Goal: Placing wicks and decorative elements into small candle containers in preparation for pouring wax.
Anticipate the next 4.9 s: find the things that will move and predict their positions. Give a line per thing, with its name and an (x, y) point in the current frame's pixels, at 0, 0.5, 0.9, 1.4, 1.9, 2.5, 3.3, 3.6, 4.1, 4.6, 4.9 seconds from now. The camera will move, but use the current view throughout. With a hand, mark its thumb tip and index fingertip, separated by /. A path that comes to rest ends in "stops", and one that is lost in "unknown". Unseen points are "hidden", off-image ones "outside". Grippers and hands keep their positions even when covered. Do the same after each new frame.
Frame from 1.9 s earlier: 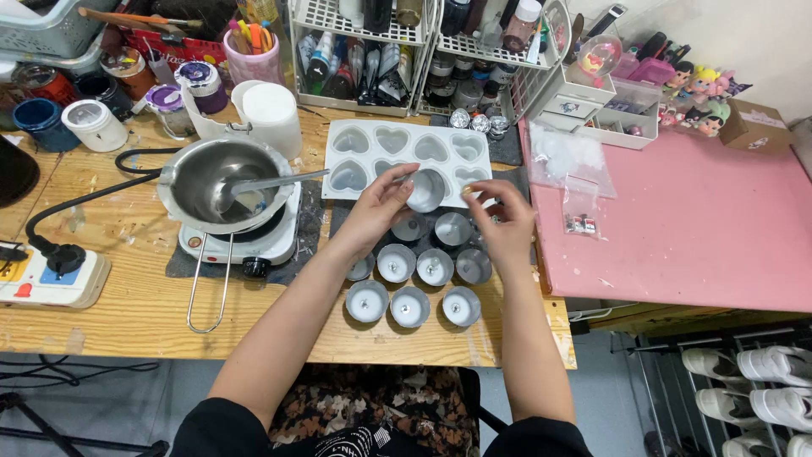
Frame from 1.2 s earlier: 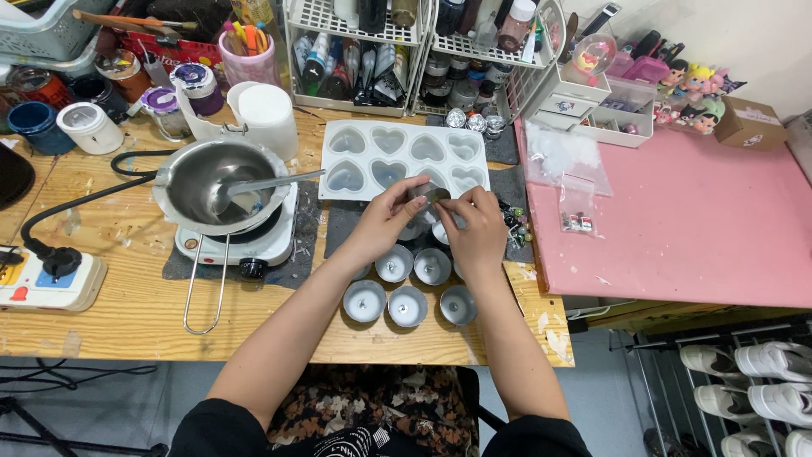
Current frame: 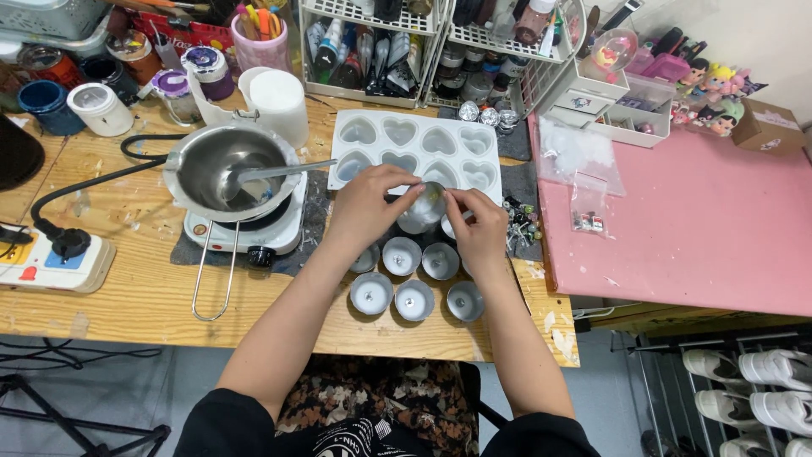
small metal tealight cup: (422, 207) (376, 206) (370, 214) (365, 213) stops
small metal tealight cup: (401, 255) (401, 255) (401, 255) (415, 245) (434, 214) (439, 207) (434, 206) (437, 208) (440, 213) stops
tiny yellow decoration: (431, 198) (380, 208) (374, 220) hidden hidden hidden hidden hidden hidden hidden hidden
tiny green decoration: hidden hidden hidden hidden hidden hidden (466, 200) (444, 207) hidden hidden hidden
left hand: (419, 191)/(418, 183) (371, 189)/(362, 192) (366, 202)/(354, 203) (417, 195)/(414, 193) (436, 243)/(442, 186) (437, 237)/(444, 184) (435, 233)/(441, 182) (433, 236)/(443, 186) (436, 239)/(447, 193) stops
right hand: (447, 196)/(446, 192) (480, 186)/(479, 183) (417, 248)/(426, 243) (430, 237)/(436, 236) (481, 200)/(476, 198) (534, 211)/(541, 208) (471, 202)/(477, 193) (446, 218)/(445, 206) (445, 216)/(451, 211) (449, 216)/(453, 211) (447, 219)/(446, 210)

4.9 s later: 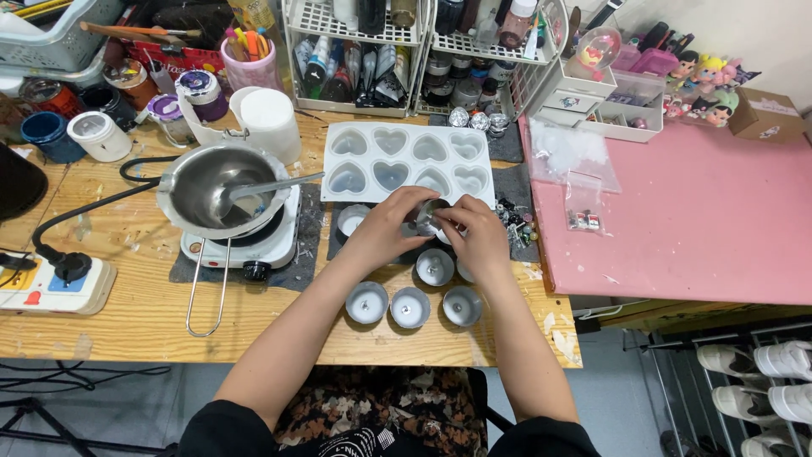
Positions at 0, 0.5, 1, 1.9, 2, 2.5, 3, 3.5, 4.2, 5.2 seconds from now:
small metal tealight cup: (431, 217) (432, 218) (429, 207) (419, 222) (408, 243) (393, 265) stops
small metal tealight cup: (354, 266) (354, 266) (354, 266) (354, 266) (354, 266) (354, 266) (352, 265) (385, 240) (416, 218) (409, 213)
tiny green decoration: hidden hidden (430, 199) (421, 215) (409, 234) (397, 256) stops
left hand: (427, 243)/(437, 195) (429, 244)/(437, 197) (428, 235)/(429, 184) (388, 179)/(399, 177) (385, 177)/(392, 183) (389, 202)/(386, 201) (344, 255)/(340, 245) (375, 224)/(376, 211) (424, 240)/(417, 193) (423, 234)/(409, 190)
right hand: (438, 223)/(436, 215) (438, 218)/(440, 214) (434, 217)/(435, 209) (439, 211)/(438, 207) (428, 228)/(426, 223) (405, 253)/(409, 249) (464, 193)/(459, 198) (450, 203)/(439, 198) (457, 208)/(441, 202) (494, 198)/(501, 192)

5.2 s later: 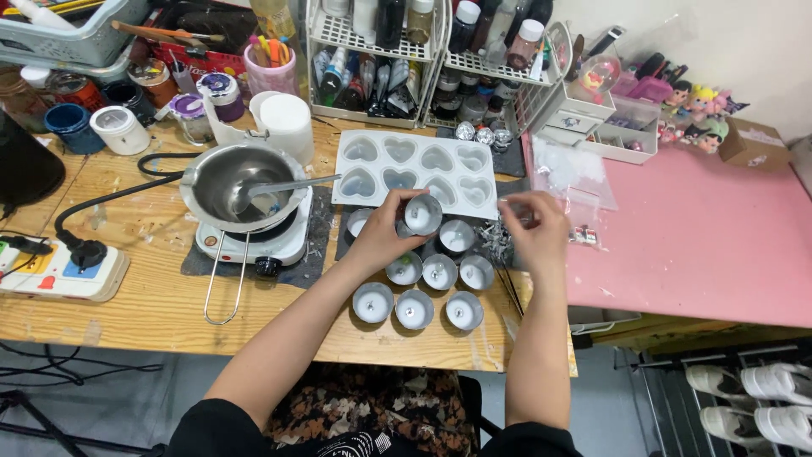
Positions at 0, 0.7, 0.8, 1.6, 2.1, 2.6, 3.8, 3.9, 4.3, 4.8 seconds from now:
small metal tealight cup: (422, 215) (424, 221) (424, 221) (426, 222) (430, 211) (426, 206) (428, 212) (426, 214) (366, 252) (358, 269)
left hand: (433, 237)/(422, 194) (426, 244)/(428, 200) (425, 243)/(427, 200) (429, 243)/(427, 203) (434, 237)/(428, 189) (421, 234)/(423, 197) (422, 236)/(420, 183) (418, 239)/(423, 187) (374, 273)/(354, 229) (361, 279)/(339, 243)
right hand: (502, 206)/(509, 201) (434, 226)/(440, 220) (434, 224)/(442, 220) (435, 226)/(437, 222) (447, 216)/(448, 205) (446, 216)/(447, 206) (446, 215)/(445, 207) (450, 214)/(444, 208) (500, 195)/(485, 197) (509, 191)/(500, 195)

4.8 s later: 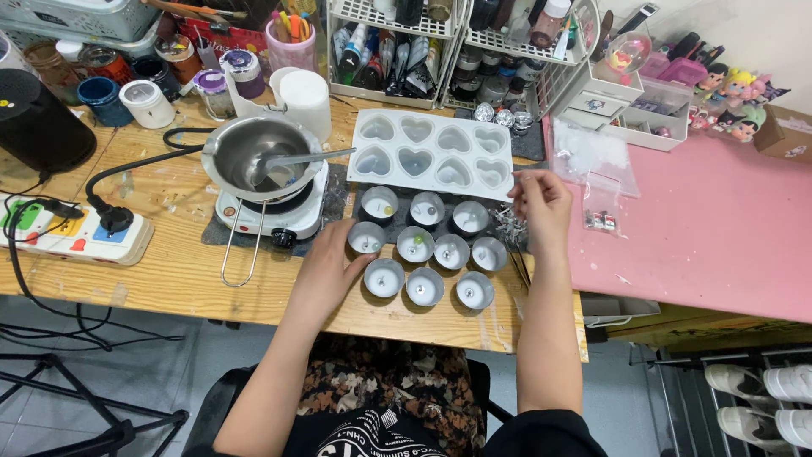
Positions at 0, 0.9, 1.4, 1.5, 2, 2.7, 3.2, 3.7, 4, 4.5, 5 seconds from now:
small metal tealight cup: (367, 239) (372, 226) (376, 219) stops
small metal tealight cup: (383, 278) (403, 241) (439, 205) (439, 202) (444, 197) (445, 195) (445, 200) (446, 194) stops
tiny yellow decoration: hidden hidden hidden hidden (473, 186) (451, 193) (445, 204) hidden hidden hidden hidden
left hand: (372, 256)/(351, 220) (387, 233)/(376, 234) (427, 186)/(424, 195) (426, 184)/(424, 190) (431, 190)/(432, 186) (439, 201)/(437, 185) stops
right hand: (526, 173)/(516, 177) (557, 237)/(554, 228) (567, 206)/(575, 205) (566, 194)/(575, 193) (477, 197)/(484, 184) (454, 205)/(460, 199) (456, 208)/(459, 200) (444, 211)/(449, 205) (447, 208)/(453, 206) stops

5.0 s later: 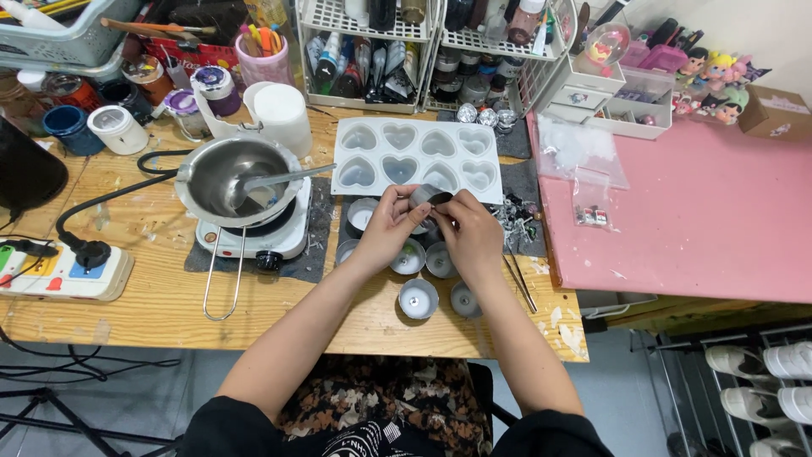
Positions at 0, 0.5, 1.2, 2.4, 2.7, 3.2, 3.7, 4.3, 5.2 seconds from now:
small metal tealight cup: (430, 199) (430, 199) (439, 205) (383, 298) stops
small metal tealight cup: (417, 298) (417, 298) (417, 298) (417, 298) (427, 300) (442, 241) (425, 213) stops
left hand: (425, 208)/(420, 190) (425, 209)/(423, 190) (418, 203)/(425, 194) (401, 284)/(395, 272) (424, 248)/(413, 245) (446, 275)/(458, 214) (438, 237)/(429, 195) (436, 238)/(430, 194) (423, 237)/(427, 191)
right hand: (433, 212)/(439, 212) (438, 211)/(442, 209) (438, 208)/(439, 198) (434, 285)/(433, 274) (431, 287)/(437, 279) (459, 231)/(465, 234) (549, 223)/(551, 217) (543, 220)/(546, 215) (429, 217)/(428, 206)

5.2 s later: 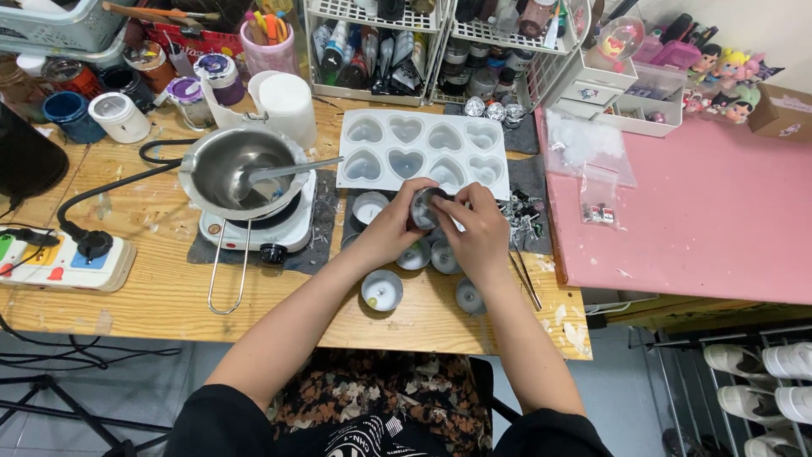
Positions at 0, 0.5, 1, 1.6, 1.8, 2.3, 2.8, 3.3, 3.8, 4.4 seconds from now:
small metal tealight cup: (429, 208) (431, 211) (431, 212) (434, 216) (437, 216) (448, 248) (433, 293) stops
small metal tealight cup: (471, 296) (471, 296) (471, 296) (471, 296) (471, 296) (471, 296) (471, 296) (476, 292) (454, 255) (434, 219)
tiny orange decoration: hidden hidden (434, 207) (441, 221) (443, 226) (448, 237) (430, 282) stops
left hand: (427, 231)/(433, 185) (426, 235)/(434, 189) (427, 235)/(433, 188) (425, 239)/(437, 190) (430, 239)/(439, 190) (409, 235)/(439, 172) (412, 212)/(429, 200) (433, 233)/(446, 226) (447, 285)/(464, 237) (440, 246)/(438, 198)
right hand: (435, 211)/(435, 200) (441, 211)/(443, 207) (443, 214)/(444, 206) (449, 215)/(445, 208) (449, 214)/(449, 207) (464, 232)/(465, 228) (447, 274)/(444, 263) (491, 293)/(504, 300) (480, 257)/(485, 263) (544, 209)/(549, 207)

